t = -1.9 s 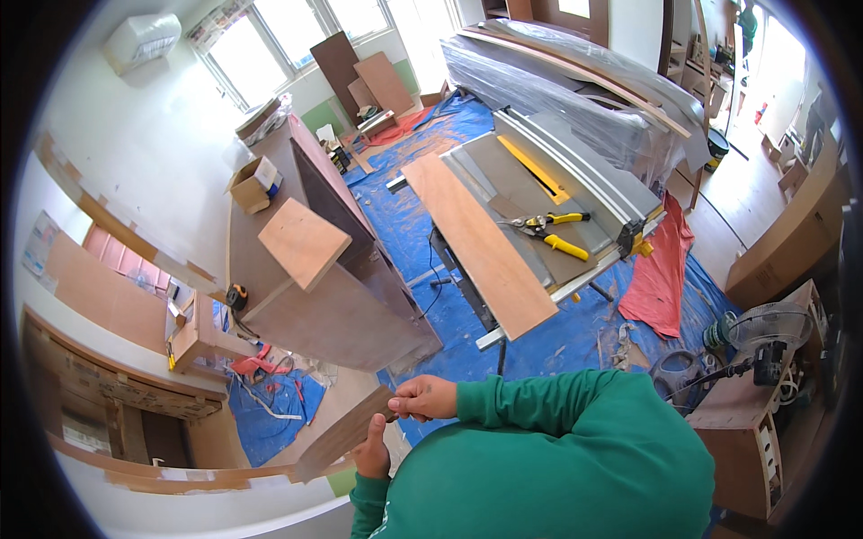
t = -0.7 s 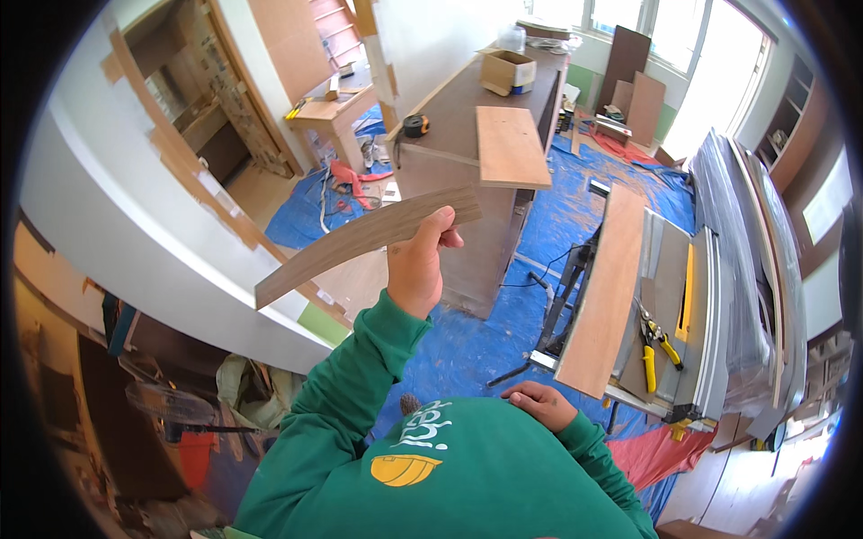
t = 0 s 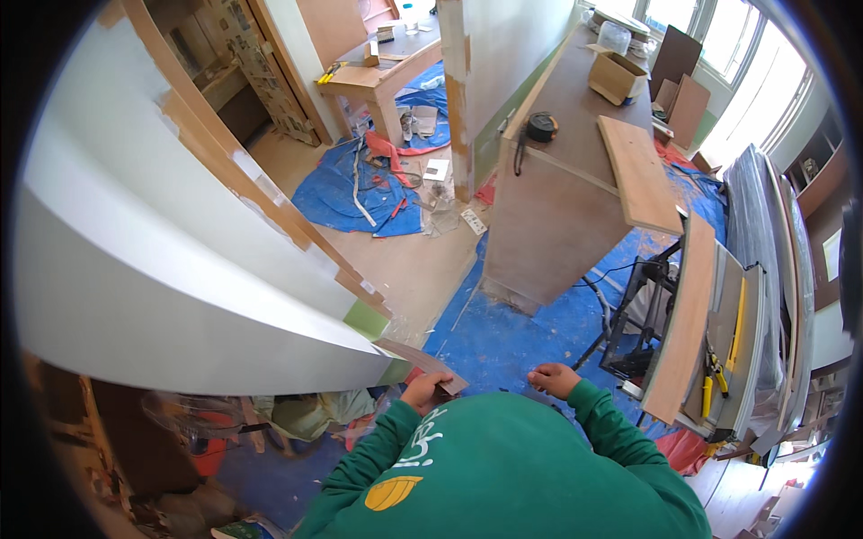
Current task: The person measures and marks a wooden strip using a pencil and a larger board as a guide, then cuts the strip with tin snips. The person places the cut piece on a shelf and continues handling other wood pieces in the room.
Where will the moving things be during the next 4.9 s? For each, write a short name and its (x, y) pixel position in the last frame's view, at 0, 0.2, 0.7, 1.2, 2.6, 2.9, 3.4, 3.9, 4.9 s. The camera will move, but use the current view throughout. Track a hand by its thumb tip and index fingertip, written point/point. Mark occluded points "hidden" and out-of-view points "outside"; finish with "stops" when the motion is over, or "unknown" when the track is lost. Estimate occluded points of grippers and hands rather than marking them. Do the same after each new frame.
thin wood-grain veneer strip: (422, 361) (418, 350) (398, 266) (377, 228) (335, 185) (340, 172) (364, 115) (443, 49) (493, 6)
left hand: (447, 373)/(454, 377) (440, 360)/(450, 362) (412, 270)/(422, 275) (391, 236)/(394, 244) (335, 199)/(338, 205) (329, 185)/(330, 193) (371, 119)/(366, 130) (425, 51)/(421, 61) (482, 8)/(476, 6)
right hand: (528, 375)/(532, 383) (524, 364)/(531, 372) (528, 305)/(533, 313) unknown

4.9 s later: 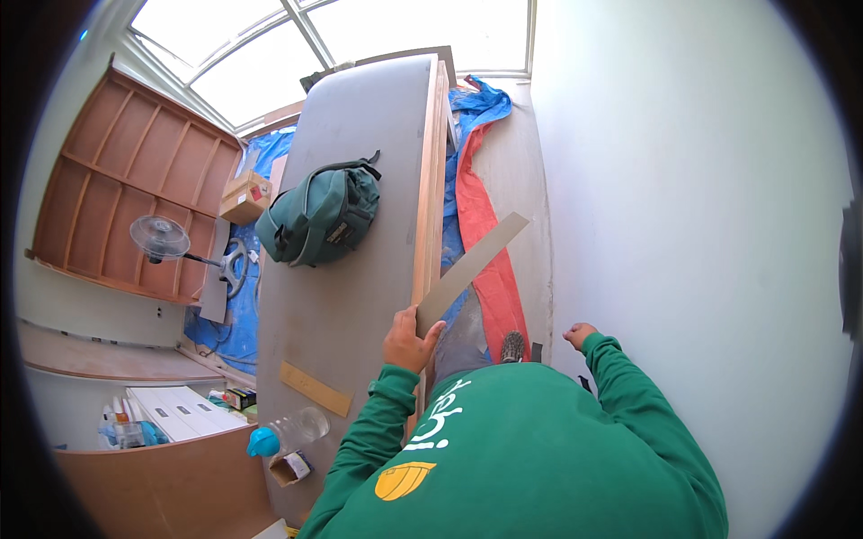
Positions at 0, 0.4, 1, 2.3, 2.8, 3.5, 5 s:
thin wood-grain veneer strip: (468, 268) (465, 183) (453, 81) (465, 21) (446, 25) (420, 21) (299, 64)
left hand: (444, 325)/(416, 306) (456, 204)/(438, 192) (429, 72)/(420, 79) (444, 18)/(442, 29) (409, 65)/(398, 79) (410, 83)/(397, 99) (418, 77)/(413, 96)
right hand: (562, 336)/(568, 338) (488, 180)/(485, 159) (493, 94)/(491, 96) (493, 19)/(493, 23) (471, 15)/(474, 19) (444, 9)/(447, 13) (315, 49)/(320, 49)

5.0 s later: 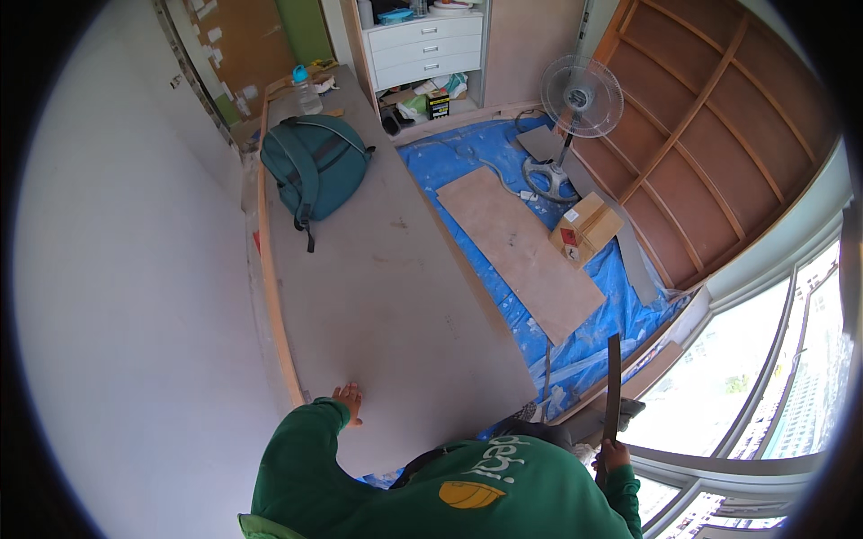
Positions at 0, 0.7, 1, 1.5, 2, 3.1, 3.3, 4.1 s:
thin wood-grain veneer strip: (614, 395) (650, 364) (648, 367) (604, 295) (578, 194) (472, 81) (448, 69) (389, 61)
left hand: (358, 423)/(358, 393) (565, 395)/(553, 386) (574, 371)/(554, 362) (550, 305)/(544, 307) (494, 199)/(493, 203) (455, 88)/(458, 97) (440, 61)/(441, 71) (360, 60)/(355, 68)
right hand: (606, 441)/(600, 446) (649, 388)/(645, 397) (644, 392)/(642, 400) (633, 317)/(631, 322) (600, 222)/(595, 220) (482, 82)/(479, 83) (452, 62)/(453, 65) (413, 58)/(418, 63)

